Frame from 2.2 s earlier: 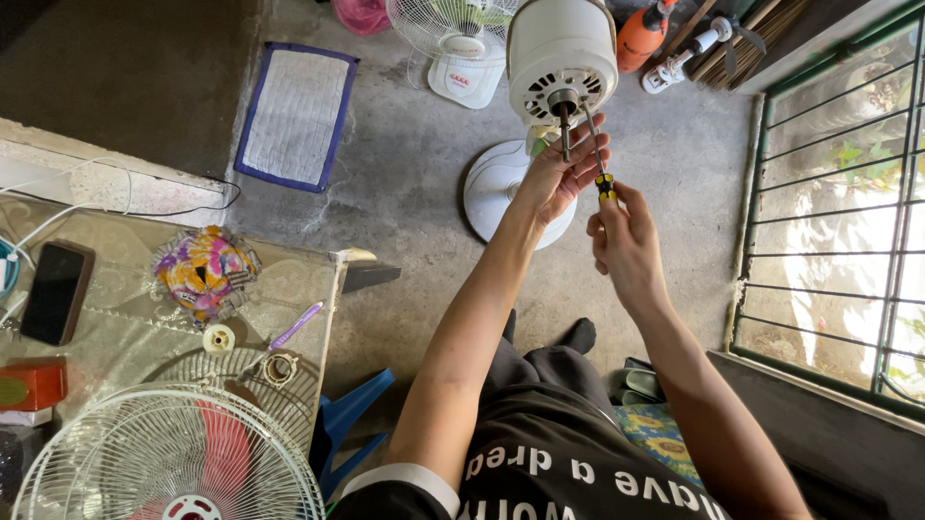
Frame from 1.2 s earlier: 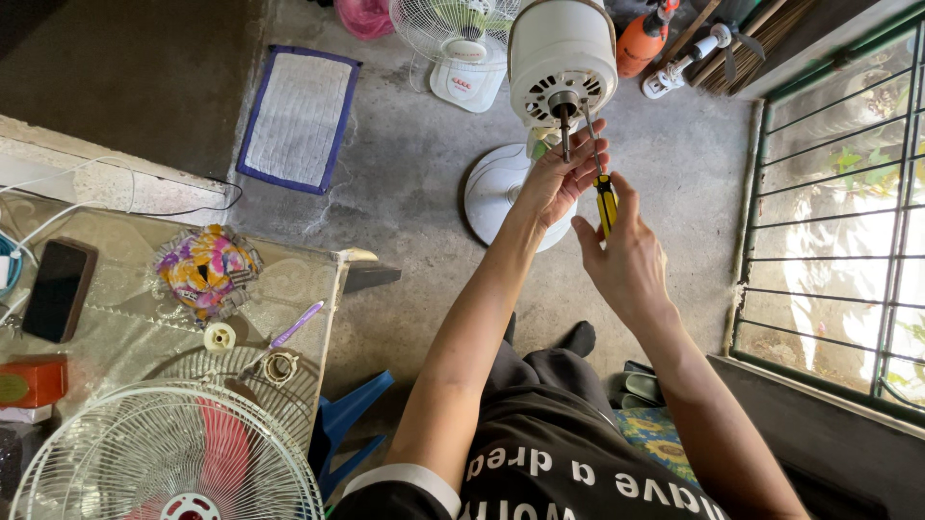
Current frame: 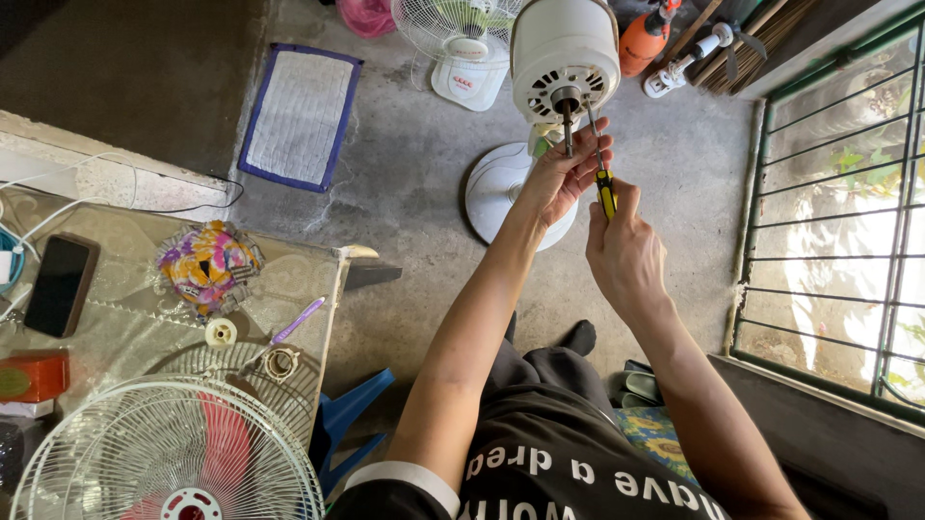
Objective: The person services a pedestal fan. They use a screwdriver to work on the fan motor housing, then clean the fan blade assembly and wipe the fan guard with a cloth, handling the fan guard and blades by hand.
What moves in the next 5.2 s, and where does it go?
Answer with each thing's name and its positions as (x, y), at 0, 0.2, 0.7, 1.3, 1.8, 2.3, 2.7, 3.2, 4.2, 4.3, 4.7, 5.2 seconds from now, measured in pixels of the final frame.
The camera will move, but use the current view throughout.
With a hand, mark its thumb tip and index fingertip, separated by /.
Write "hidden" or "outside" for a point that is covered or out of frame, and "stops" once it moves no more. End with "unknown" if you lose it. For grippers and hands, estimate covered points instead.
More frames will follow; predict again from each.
left hand: (588, 141)/(601, 125) (590, 140)/(604, 125) (590, 145)/(606, 129) (596, 152)/(587, 110) (596, 151)/(587, 109) (596, 151)/(587, 111) (595, 151)/(586, 111) (594, 151)/(591, 115) (594, 156)/(608, 137) stops
right hand: (598, 206)/(618, 188) (606, 199)/(614, 189) (619, 194)/(606, 192) (615, 208)/(610, 201) (614, 209)/(610, 200) (609, 211)/(608, 203) (610, 213)/(609, 204) (610, 210)/(606, 200) (614, 194)/(584, 201) (615, 192)/(583, 199) (605, 196)/(600, 199) (616, 193)/(591, 199)

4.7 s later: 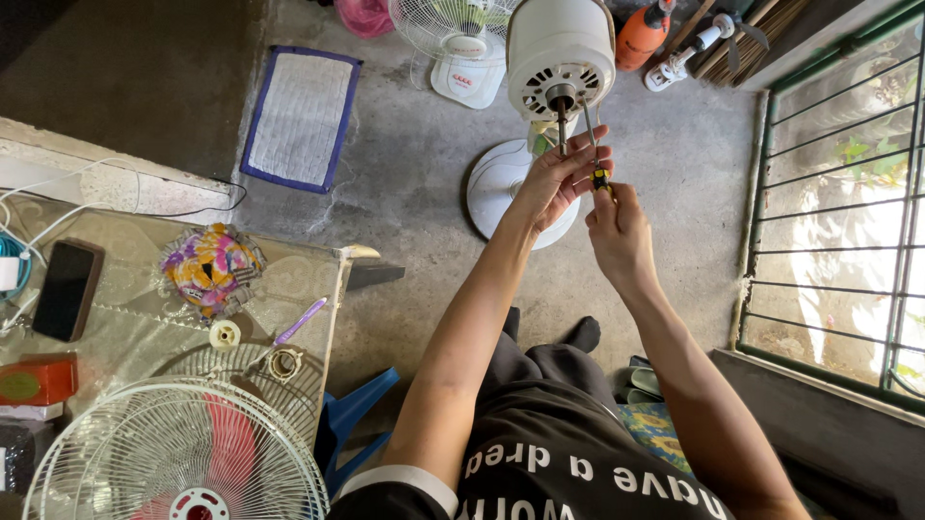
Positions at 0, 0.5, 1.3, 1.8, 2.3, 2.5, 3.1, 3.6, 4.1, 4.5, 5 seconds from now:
left hand: (589, 148)/(602, 131) (587, 145)/(602, 128) (587, 144)/(599, 123) (578, 141)/(585, 113) (556, 125)/(590, 114) (560, 117)/(589, 116) (568, 120)/(590, 111) (549, 115)/(570, 127) (590, 39)/(530, 15) (592, 42)/(541, 6) (590, 41)/(542, 6)
right hand: (601, 190)/(597, 193) (612, 187)/(588, 194) (602, 187)/(594, 193) (616, 198)/(610, 194) (617, 206)/(615, 203) (613, 209)/(614, 204) (603, 209)/(608, 203) (600, 202)/(597, 201) (601, 205)/(616, 193) (607, 195)/(596, 195) (600, 198)/(618, 194)

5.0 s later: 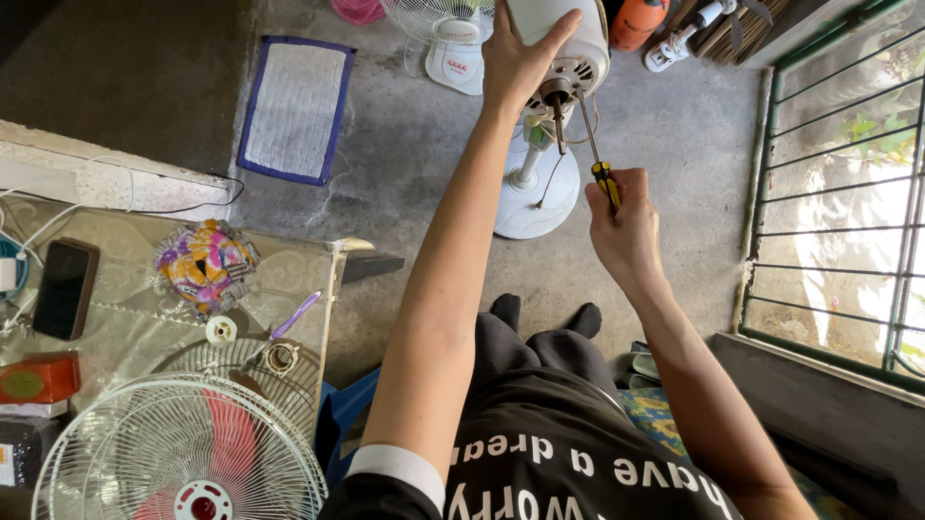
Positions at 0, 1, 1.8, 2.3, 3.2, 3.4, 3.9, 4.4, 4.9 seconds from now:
yellow and black screwdriver: (598, 166) (598, 161) (610, 161) (649, 169) (644, 166) (644, 165) (647, 158) (637, 160) (633, 159)
left hand: (575, 25)/outside (568, 21)/outside (579, 22)/outside (629, 28)/outside (629, 33)/outside stops
right hand: (589, 186)/(608, 182) (591, 183)/(612, 176) (610, 178)/(616, 182) (641, 179)/(651, 179) (635, 178)/(641, 167) (640, 176)/(628, 169) (636, 176)/(651, 170) (635, 166)/(620, 168) (634, 166)/(615, 175)

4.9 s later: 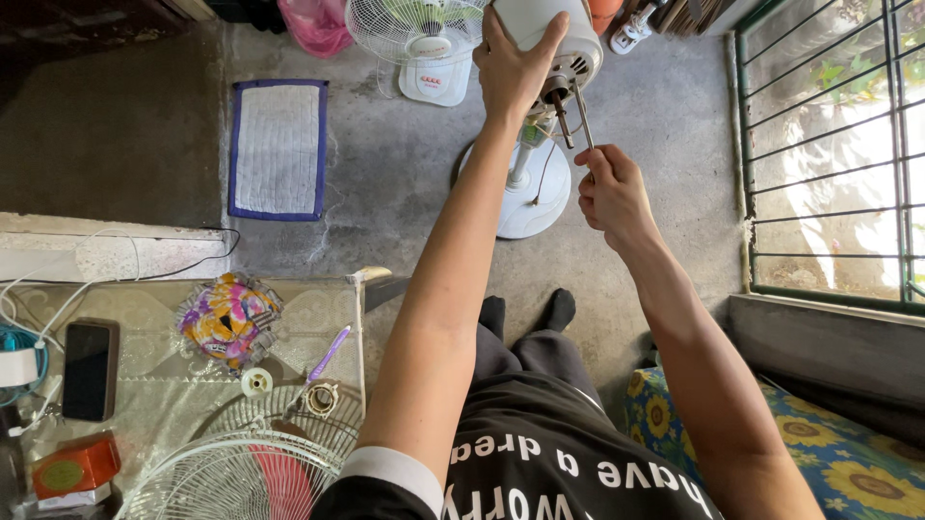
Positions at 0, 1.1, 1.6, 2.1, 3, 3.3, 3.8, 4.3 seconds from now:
yellow and black screwdriver: (591, 147) (521, 198) (320, 291) (290, 313) (282, 329) stops
purple toothbrush: (328, 352) (328, 352) (328, 352) (260, 387) (608, 35) (609, 11) outside outside
left hand: (563, 27)/(491, 0) (432, 82)/(434, 80) (322, 334)/(346, 335) (341, 356)/(360, 351) (466, 74)/(442, 71) (477, 1)/(454, 9) (483, 13)/(458, 2) (480, 13)/(454, 3)
right hand: (595, 153)/(578, 164) (541, 212)/(513, 185) (346, 288)/(324, 285) (318, 329)/(301, 328) (659, 33)/(646, 26) (651, 14)/(637, 5) outside outside

